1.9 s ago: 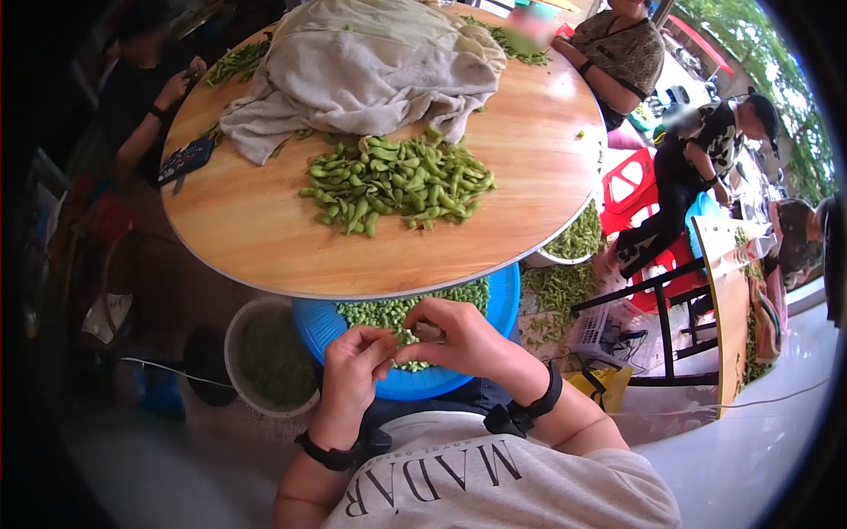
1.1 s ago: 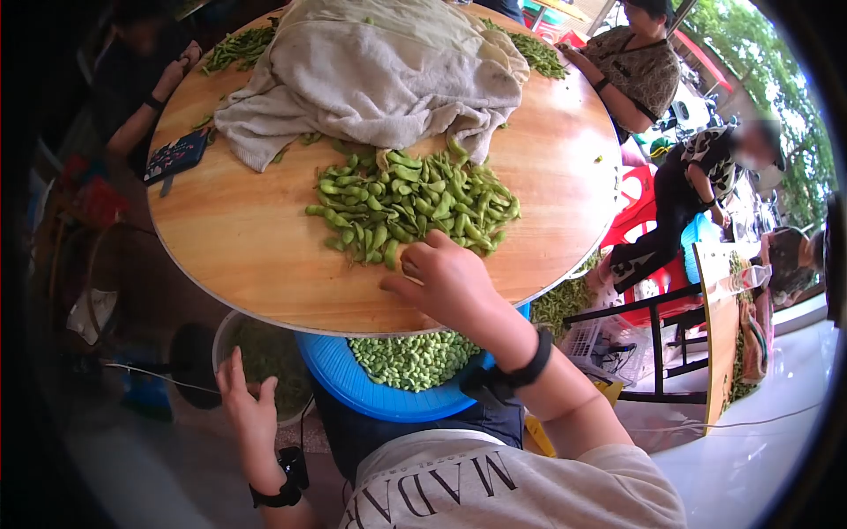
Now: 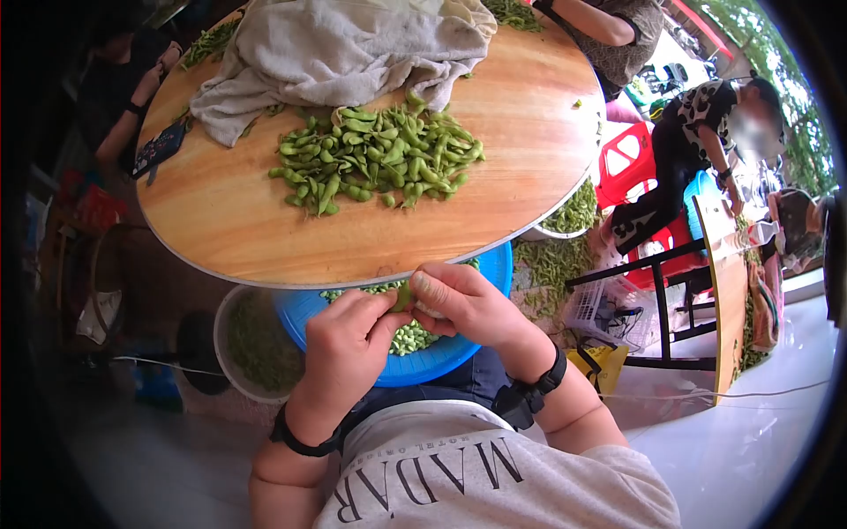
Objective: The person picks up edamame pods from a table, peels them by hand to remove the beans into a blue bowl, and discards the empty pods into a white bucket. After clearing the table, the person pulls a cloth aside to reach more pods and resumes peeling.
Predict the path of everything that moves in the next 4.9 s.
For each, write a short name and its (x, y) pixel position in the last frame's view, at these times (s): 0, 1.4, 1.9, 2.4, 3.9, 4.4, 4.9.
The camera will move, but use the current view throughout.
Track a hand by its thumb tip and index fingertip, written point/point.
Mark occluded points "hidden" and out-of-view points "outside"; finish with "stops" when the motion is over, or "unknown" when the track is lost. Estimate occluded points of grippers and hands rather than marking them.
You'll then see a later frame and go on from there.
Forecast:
green edamame pod: (402, 298) (367, 329) (382, 335) (360, 334) hidden hidden hidden
green edamame pod: hidden hidden hidden hidden (322, 266) (345, 276) (414, 296)
left hand: (400, 313)/(394, 294) (376, 336)/(369, 326) (377, 336)/(373, 322) (356, 330)/(356, 330) (309, 211)/(312, 190) (330, 278)/(330, 274) (407, 314)/(405, 301)
right hand: (415, 275)/(413, 311) (412, 318)/(412, 298) (390, 340)/(391, 334) (364, 346)/(369, 325) (399, 230)/(411, 225) (416, 296)/(419, 288) (438, 277)/(419, 309)

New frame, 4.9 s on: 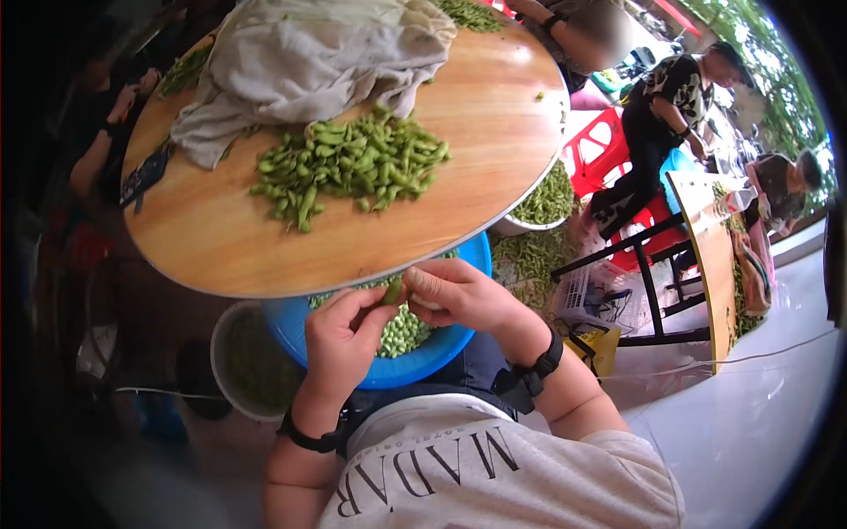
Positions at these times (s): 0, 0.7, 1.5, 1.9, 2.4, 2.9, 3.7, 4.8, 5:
green edamame pod: (392, 291) (377, 297) (380, 345) (385, 350) (255, 366) hidden hidden hidden hidden
left hand: (388, 309)/(385, 296) (385, 303)/(382, 293) (370, 335)/(375, 339) (377, 354)/(377, 354) (255, 369)/(251, 366) (244, 342)/(243, 332) (286, 119)/(283, 134) (309, 131)/(313, 122) (324, 143)/(326, 135)
right hand: (411, 269)/(398, 302) (396, 288)/(397, 297) (394, 354)/(405, 332) (398, 351)/(394, 340) (456, 271)/(460, 265) (479, 254)/(471, 251) (392, 101)/(397, 98) (409, 93)/(408, 91) outside

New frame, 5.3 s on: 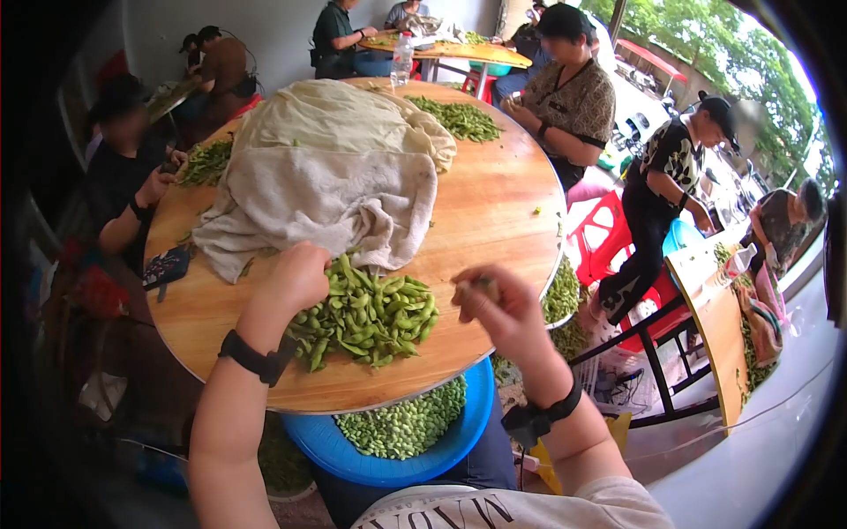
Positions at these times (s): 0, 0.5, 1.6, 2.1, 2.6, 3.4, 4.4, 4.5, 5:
green edamame pod: hidden (328, 391) (375, 427) (380, 430) (379, 435) (383, 433) (381, 445) (382, 446) (355, 436)
left hand: (323, 276)/(323, 263) (343, 395)/(336, 374) (378, 433)/(372, 425) (377, 432)/(377, 427) (369, 427)/(379, 435) (377, 441)/(376, 424) (380, 450)/(375, 425) (382, 452)/(379, 426) (344, 451)/(346, 434)
right hand: (462, 290)/(457, 281) (352, 373)/(350, 381) (381, 415)/(384, 431) (384, 427)/(391, 437) (393, 432)/(398, 446) (401, 432)/(394, 422) (390, 452)/(397, 443) (388, 452)/(399, 443) (409, 435)/(409, 432)

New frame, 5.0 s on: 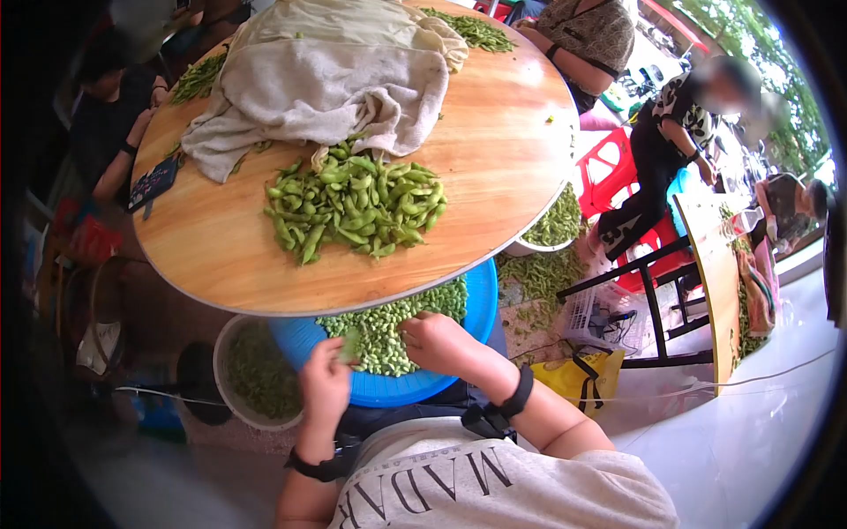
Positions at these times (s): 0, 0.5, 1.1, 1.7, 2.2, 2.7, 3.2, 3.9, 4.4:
green edamame pod: hidden (444, 181) (387, 312) (373, 353) (381, 342) (381, 361) (389, 359) (384, 335) (366, 331)
left hand: (337, 363)/(340, 343) (360, 344)/(367, 333) (392, 327)/(390, 313) (378, 357)/(378, 342) (372, 346)/(379, 344) (376, 351)/(382, 363) (390, 360)/(393, 366) (385, 334)/(384, 345) (376, 332)/(379, 338)
right hand: (409, 343)/(410, 339) (459, 187)/(456, 177) (426, 310)/(418, 322) (382, 334)/(384, 351) (385, 341)/(396, 350) (387, 365)/(400, 343) (399, 356)/(402, 344) (396, 337)/(394, 324) (425, 326)/(418, 312)

